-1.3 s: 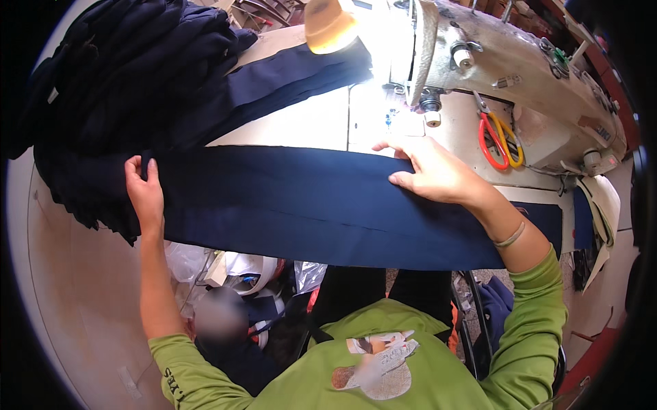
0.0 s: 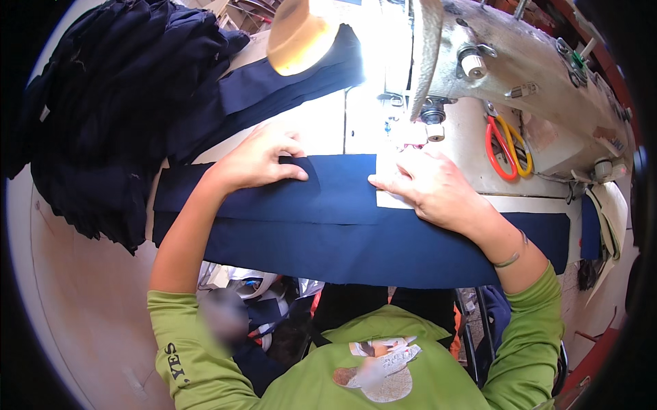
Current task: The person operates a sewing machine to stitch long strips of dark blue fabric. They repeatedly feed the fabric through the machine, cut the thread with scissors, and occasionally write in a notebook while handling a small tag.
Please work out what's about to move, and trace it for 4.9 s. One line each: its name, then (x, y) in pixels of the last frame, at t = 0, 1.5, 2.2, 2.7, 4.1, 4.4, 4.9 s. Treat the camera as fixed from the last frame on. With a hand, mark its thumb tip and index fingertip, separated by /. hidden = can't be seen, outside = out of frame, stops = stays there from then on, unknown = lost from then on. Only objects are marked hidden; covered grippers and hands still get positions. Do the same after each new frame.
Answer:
dark blue fabric panel: (275, 193) (264, 188) (276, 173) (278, 172) (274, 156) (273, 153) (270, 147)
left hand: (305, 172)/(299, 160) (365, 158)/(353, 152) (365, 174)/(386, 155) (364, 176)/(386, 157) (372, 179)/(383, 162) (369, 170)/(382, 152) (369, 164)/(380, 140)
right hand: (411, 192)/(381, 178) (401, 182)/(379, 170) (417, 169)/(399, 155) (420, 168)/(400, 154) (421, 175)/(400, 162) stops

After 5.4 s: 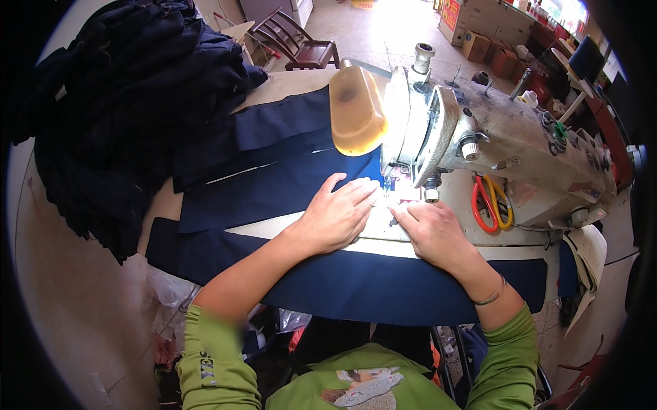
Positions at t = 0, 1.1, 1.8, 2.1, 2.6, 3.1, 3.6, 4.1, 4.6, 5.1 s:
dark blue fabric panel: (277, 187) (255, 193) (262, 135) (271, 133) stops
dark blue fabric panel: (354, 287) (354, 287) (354, 287) (354, 287) (354, 287) (351, 275) (361, 285) (273, 225) stops
left hand: (365, 214)/(376, 194) (221, 216)/(223, 185) (195, 170)/(197, 153) (159, 235)/(157, 224) (192, 235)/(191, 237) (311, 270)/(297, 257) (319, 273)/(318, 268) (156, 188)/(149, 179) (344, 227)/(350, 207) (362, 208)/(355, 203)
right hand: (410, 226)/(397, 212) (332, 214)/(320, 196) (352, 132)/(351, 106) (376, 245)/(361, 218) (374, 317)/(371, 279) (512, 300)/(519, 267) (417, 287)/(403, 241) (388, 220)/(386, 201) (409, 234)/(391, 225) (404, 236)/(389, 226)

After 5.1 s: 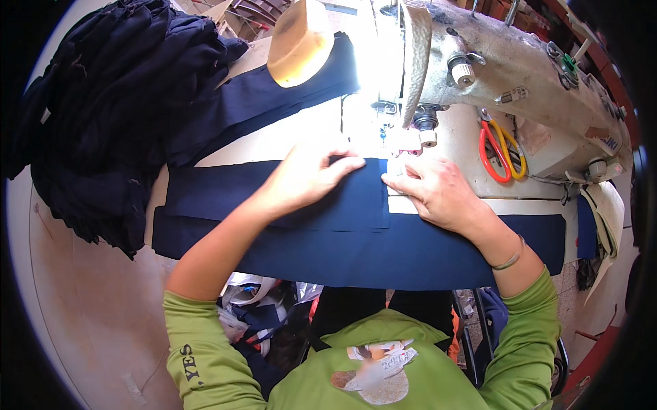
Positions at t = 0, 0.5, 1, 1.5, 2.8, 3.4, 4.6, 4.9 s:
dark blue fabric panel: (269, 193) (274, 191) (273, 189) (278, 181) (275, 170) (274, 160) (273, 154) (269, 153)
left hand: (358, 163)/(351, 159) (371, 165)/(359, 156) (356, 193)/(376, 177) (362, 179)/(383, 161) (371, 195)/(379, 182) (368, 182)/(381, 164) (359, 167)/(375, 146) (310, 161)/(320, 134)
right hand: (408, 191)/(391, 181) (410, 185)/(397, 174) (409, 185)/(393, 172) (412, 176)/(394, 162) (415, 180)/(396, 166) (415, 180)/(397, 167) stops

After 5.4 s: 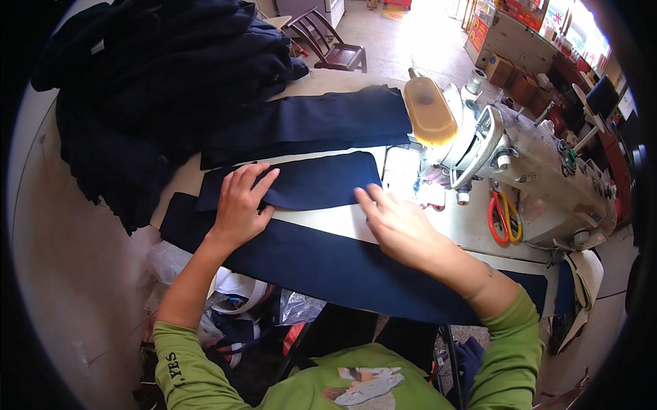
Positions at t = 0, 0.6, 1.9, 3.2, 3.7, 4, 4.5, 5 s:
dark blue fabric panel: (296, 184) (293, 122) (309, 120) stops
dark blue fabric panel: (344, 271) (344, 271) (313, 243) (298, 206) (299, 209) (302, 215) (296, 206) (300, 205)
left hand: (263, 202)/(275, 172) (196, 118)/(204, 108) (400, 267)/(418, 230) (196, 146)/(191, 130) (334, 191)/(327, 180) (369, 189)/(361, 188) (386, 195)/(380, 188) (373, 223)/(401, 210)
right hand: (375, 220)/(362, 195) (388, 109)/(388, 100) (448, 271)/(453, 256) (424, 226)/(417, 204) (421, 235)/(404, 219) (421, 235)/(403, 219) (423, 231)/(409, 218) (423, 231)/(410, 219)

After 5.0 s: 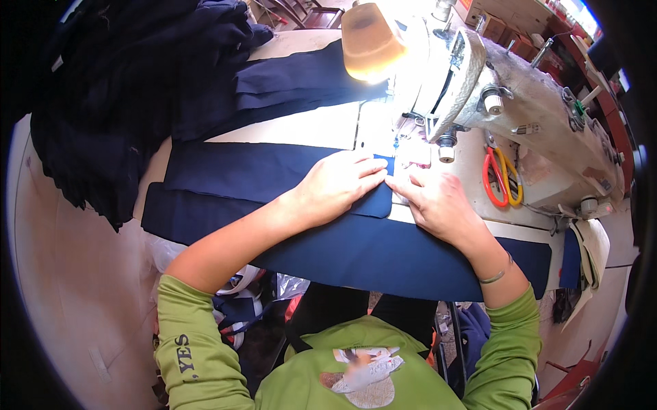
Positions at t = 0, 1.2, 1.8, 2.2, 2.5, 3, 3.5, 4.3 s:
dark blue fabric panel: (277, 174) (284, 169) (282, 159) (283, 150) (284, 145) (284, 140) (283, 140) (268, 145)
left hand: (353, 187)/(383, 171) (367, 189)/(387, 179) (376, 197)/(386, 186) (377, 183)/(385, 172) (373, 175)/(386, 157) (368, 173)/(388, 153) (367, 173)/(388, 152) (233, 163)/(241, 155)

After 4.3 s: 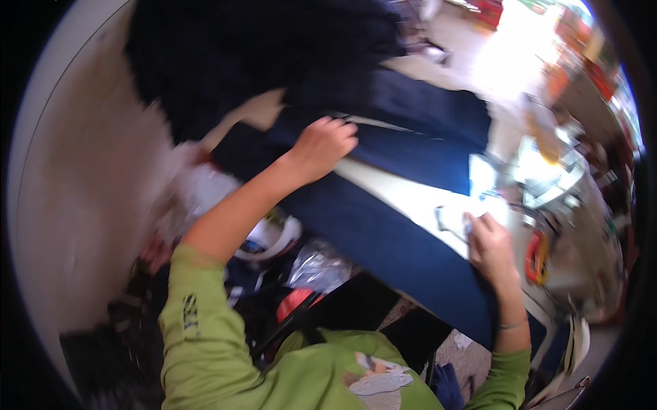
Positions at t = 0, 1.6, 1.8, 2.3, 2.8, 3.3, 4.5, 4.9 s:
dark blue fabric panel: (380, 147) hidden hidden hidden hidden (431, 122) stops
narrow dark fabric strip with white tag: hidden (243, 290) (242, 288) (229, 266) outside (464, 232) (416, 243) (416, 245)
left hand: (340, 145)/(350, 142) (236, 296)/(228, 278) (237, 286)/(233, 285) (260, 270)/(254, 256) outside (389, 156)/(400, 115) (365, 203)/(394, 168) (370, 213)/(392, 192)
right hand: (474, 231)/(469, 215) (520, 242)/(527, 207) (520, 266)/(525, 239) (441, 297)/(434, 284) (315, 252)/(311, 241) (506, 292)/(509, 275) (562, 358)/(588, 356) (576, 364)/(586, 356)

